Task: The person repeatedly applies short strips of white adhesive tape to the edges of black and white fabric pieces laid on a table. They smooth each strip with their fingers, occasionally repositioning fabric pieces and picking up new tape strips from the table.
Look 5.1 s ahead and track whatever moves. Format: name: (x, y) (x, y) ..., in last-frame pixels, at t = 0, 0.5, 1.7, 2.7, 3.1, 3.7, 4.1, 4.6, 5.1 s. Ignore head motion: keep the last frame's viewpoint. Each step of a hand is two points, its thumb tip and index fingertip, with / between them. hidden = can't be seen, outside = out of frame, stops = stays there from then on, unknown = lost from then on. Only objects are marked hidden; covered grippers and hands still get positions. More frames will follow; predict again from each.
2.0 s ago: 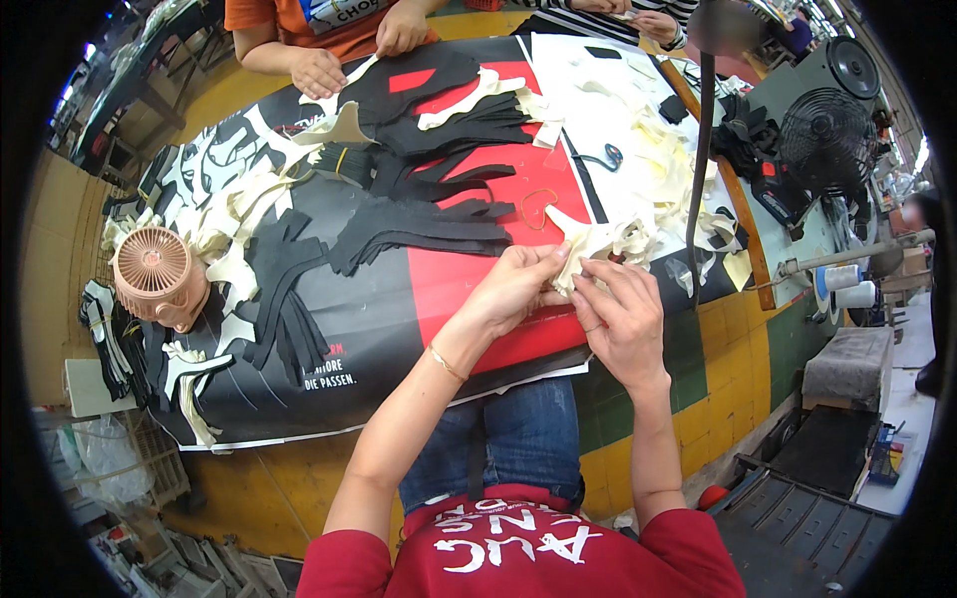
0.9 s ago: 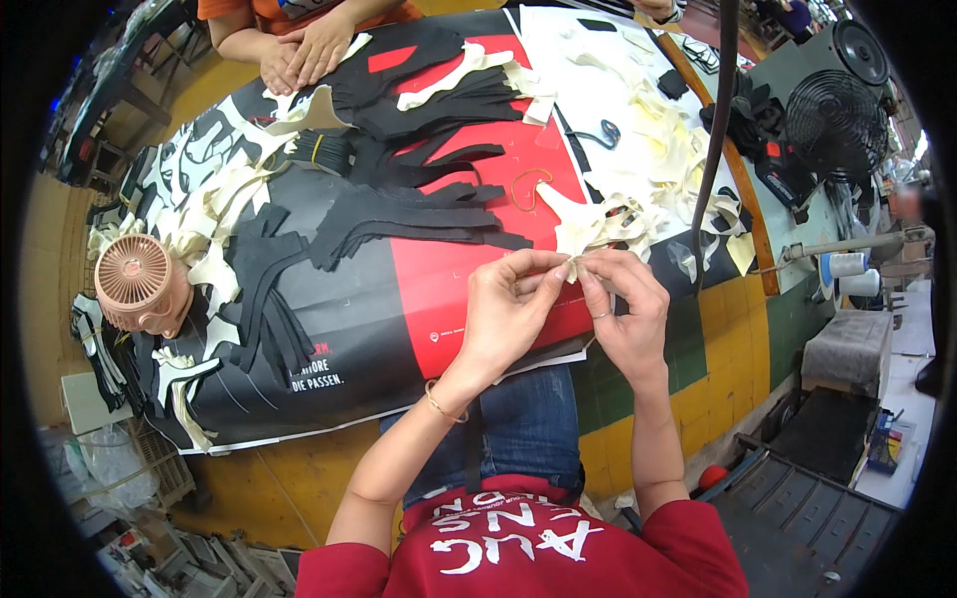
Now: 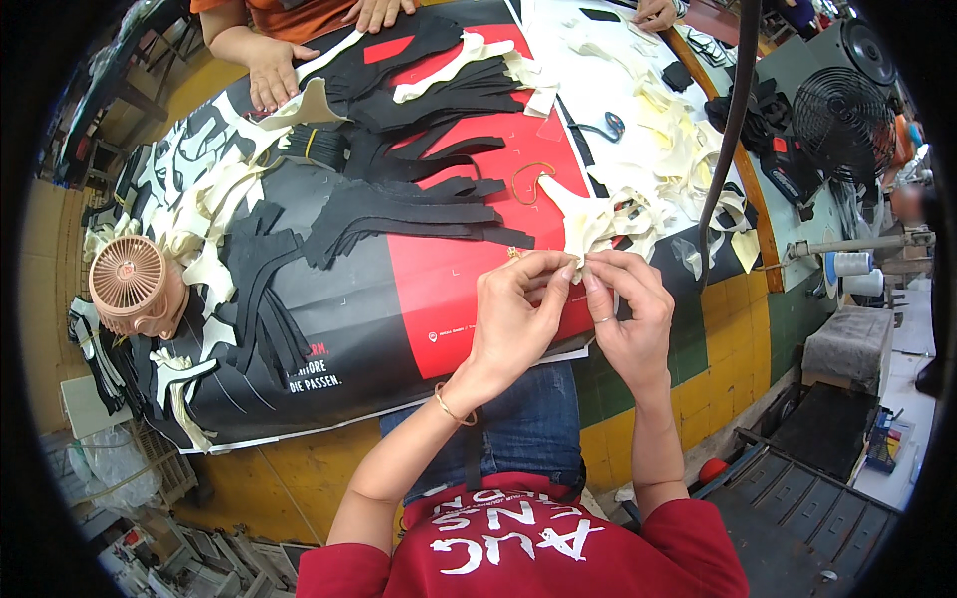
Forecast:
white Y-shaped adhesive strip: (583, 220) (583, 220) (585, 218) (808, 339) (632, 361) (474, 367) (519, 336) (531, 336) (523, 336)
cream backing paper: (600, 214) (600, 214) (601, 212) (579, 199) stops
left hand: (568, 269)/(572, 259) (569, 270)/(574, 261) (570, 272)/(572, 262) (553, 227)/(549, 215) (601, 388)/(603, 317) (457, 371)/(467, 353) (366, 205)/(341, 179) (350, 203)/(338, 197) (358, 219)/(337, 201)
right hand: (589, 279)/(590, 264) (591, 278)/(592, 265) (588, 282)/(589, 269) (825, 399)/(831, 345) (640, 398)/(643, 387) (485, 375)/(481, 330) (531, 340)/(529, 332) (540, 342)/(540, 334) (531, 338)/(534, 334)

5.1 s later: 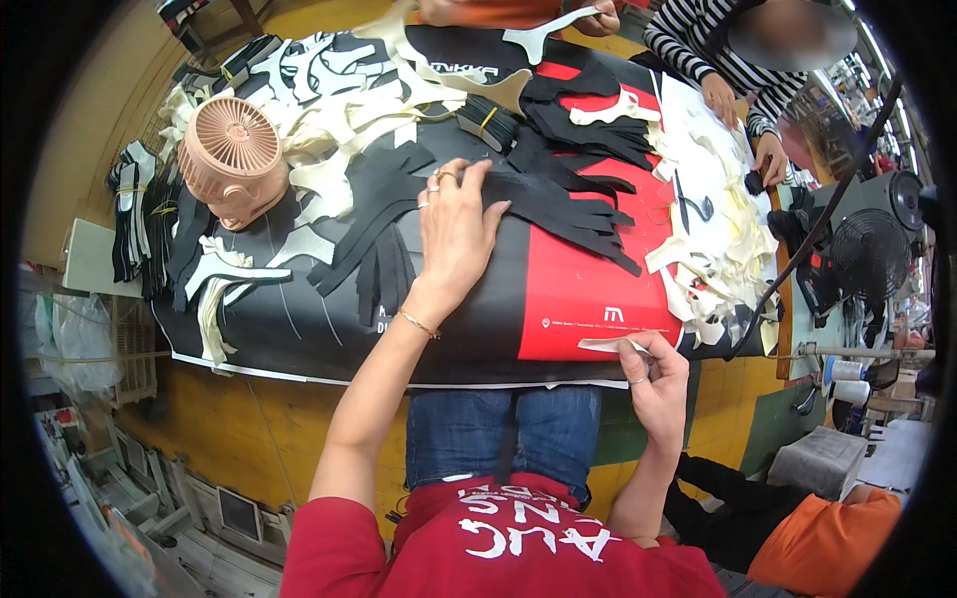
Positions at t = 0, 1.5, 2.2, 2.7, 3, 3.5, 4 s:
white Y-shaped adhesive strip: (612, 345) (601, 336) (546, 280) stops
black Y-shaped fabric piece: (519, 194) (550, 273) (542, 262) stops
left hand: (502, 200)/(489, 176) (519, 298)/(514, 272) (500, 340)/(506, 305) (500, 341)/(506, 302) stops
right hand: (620, 348)/(619, 347) (598, 334)/(597, 325) (543, 275)/(548, 277) (540, 279)/(548, 279) (539, 279)/(548, 279) (556, 269)/(564, 268) (553, 271)/(562, 270)

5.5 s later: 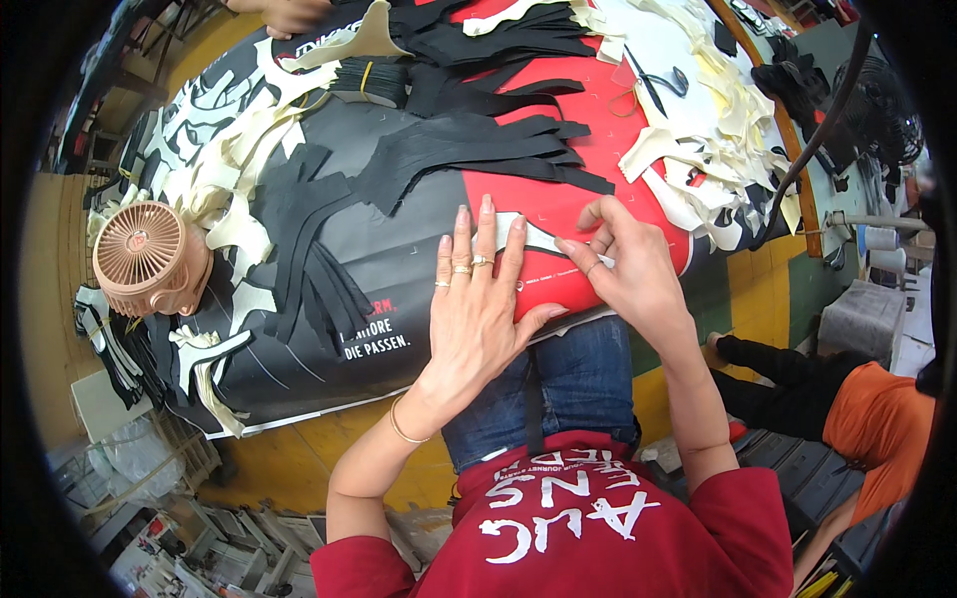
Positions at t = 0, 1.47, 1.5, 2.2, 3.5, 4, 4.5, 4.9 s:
white Y-shaped adhesive strip: (508, 230) (472, 248) (472, 248) (476, 250) (537, 303) (204, 351) (186, 346) (186, 346)
black Y-shaped fabric piece: (531, 250) (531, 250) (531, 250) (531, 250) (537, 310) (215, 359) hidden hidden
left hand: (557, 308)/(523, 219) (570, 339)/(545, 251) (570, 338)/(545, 251) (583, 323)/(569, 253) (521, 314)/(506, 272) (206, 365)/(194, 343) (289, 326)/(273, 302) (468, 183)/(449, 133)
right hand: (569, 245)/(591, 223) (598, 242)/(615, 219) (598, 241)/(616, 218) (614, 247)/(636, 210) (635, 224)/(640, 216) outside unknown

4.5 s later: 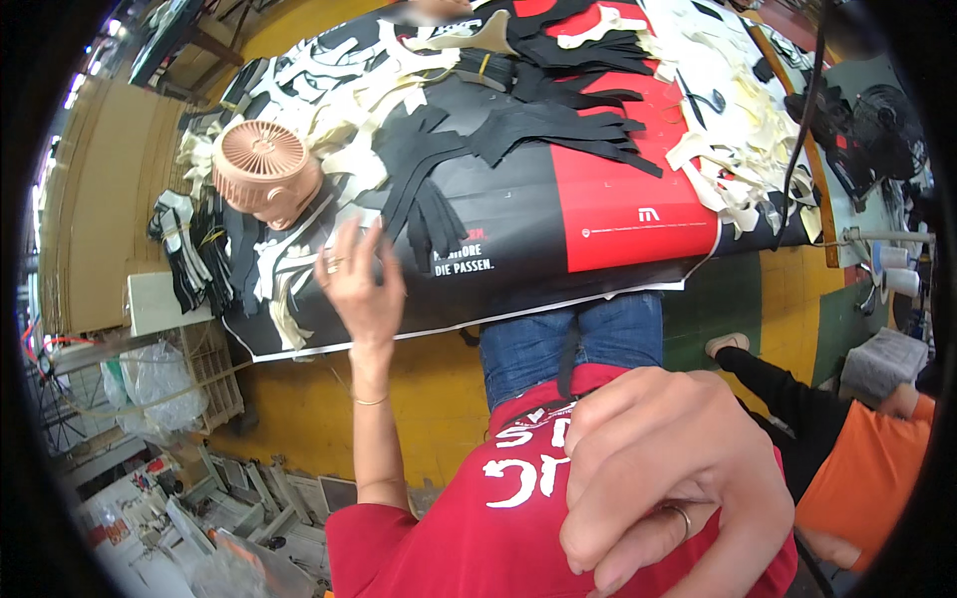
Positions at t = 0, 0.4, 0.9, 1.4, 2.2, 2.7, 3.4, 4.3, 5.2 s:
black Y-shaped fabric piece: hidden hidden (536, 129) (536, 110) (538, 219) (525, 211) stops
white Y-shaped adhesive strip: hidden hidden hidden hidden hidden (678, 156) (700, 153) (669, 143) (591, 288)
left hand: (384, 247)/(377, 222) (552, 156)/(541, 117) (530, 141)/(530, 123) (524, 111)/(519, 105) (548, 239)/(537, 205) (622, 233)/(629, 216) (687, 177)/(683, 158) (625, 161)/(662, 153) (582, 301)/(594, 315)
right hand: (583, 593)/outside (649, 306)/(645, 285) (586, 234)/(587, 208) (548, 200)/(554, 169) (686, 188)/(698, 176) (667, 156)/(680, 143) (708, 148)/(716, 128) (675, 197)/(679, 192) (586, 292)/(581, 273)

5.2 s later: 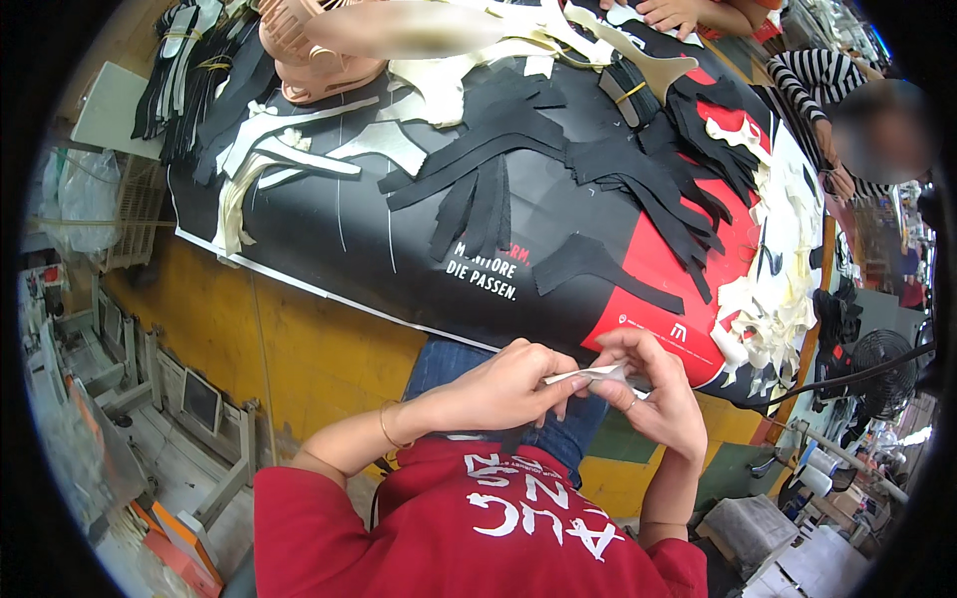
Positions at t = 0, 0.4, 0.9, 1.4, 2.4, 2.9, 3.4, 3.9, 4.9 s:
white Y-shaped adhesive strip: (598, 374) (624, 316) (591, 271) (579, 287) (473, 381) (398, 362) (427, 378) (457, 393) (447, 393)
black Y-shaped fabric piece: hidden (403, 316) (403, 316) (403, 316) (403, 316) (403, 316) (432, 319) (418, 314) (240, 313)
left hand: (581, 380)/(579, 395) (570, 354)/(579, 317) (550, 343)/(558, 304) (552, 338)/(556, 300) (502, 331)/(488, 309) (396, 317)/(391, 316) (431, 313)/(442, 322) (423, 305)/(424, 308) (257, 336)/(246, 329)
right hand: (596, 378)/(599, 354) (631, 308)/(629, 305) (599, 264)/(600, 261) (584, 277)/(586, 273) (463, 376)/(465, 356) (394, 355)/(400, 361) (444, 373)/(449, 382) (454, 387)/(456, 396) (451, 393)/(440, 382)

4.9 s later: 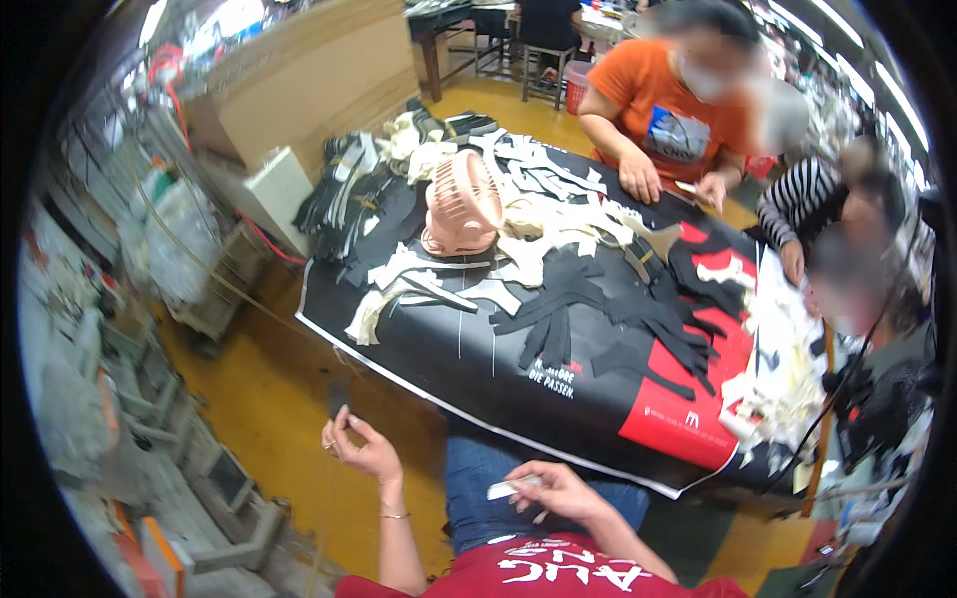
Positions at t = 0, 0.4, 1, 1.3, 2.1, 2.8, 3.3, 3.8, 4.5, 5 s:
white Y-shaped adhesive strip: (510, 487) (590, 483) (662, 447) (608, 365) (606, 378) (614, 377) (615, 376) (621, 365) (618, 373) (618, 373)
black Y-shaped fabric piece: (338, 398) (533, 287) (583, 293) stops
left hand: (352, 417)/(343, 409) (517, 310)/(525, 285) (599, 439)/(614, 396) (582, 414)/(586, 376) (584, 431)/(584, 405) (586, 425)/(587, 393) (582, 428)/(585, 394) (627, 439)/(628, 376) (625, 436)/(625, 374) (624, 433)/(634, 382)
right hand: (514, 486)/(504, 480) (595, 482)/(584, 474) (670, 442)/(668, 436) (614, 358)/(613, 357) (617, 374)/(614, 370) (623, 367)/(629, 343) (626, 369)/(639, 348) (627, 366)/(641, 339) (648, 388)/(658, 399) (665, 393)/(681, 385)

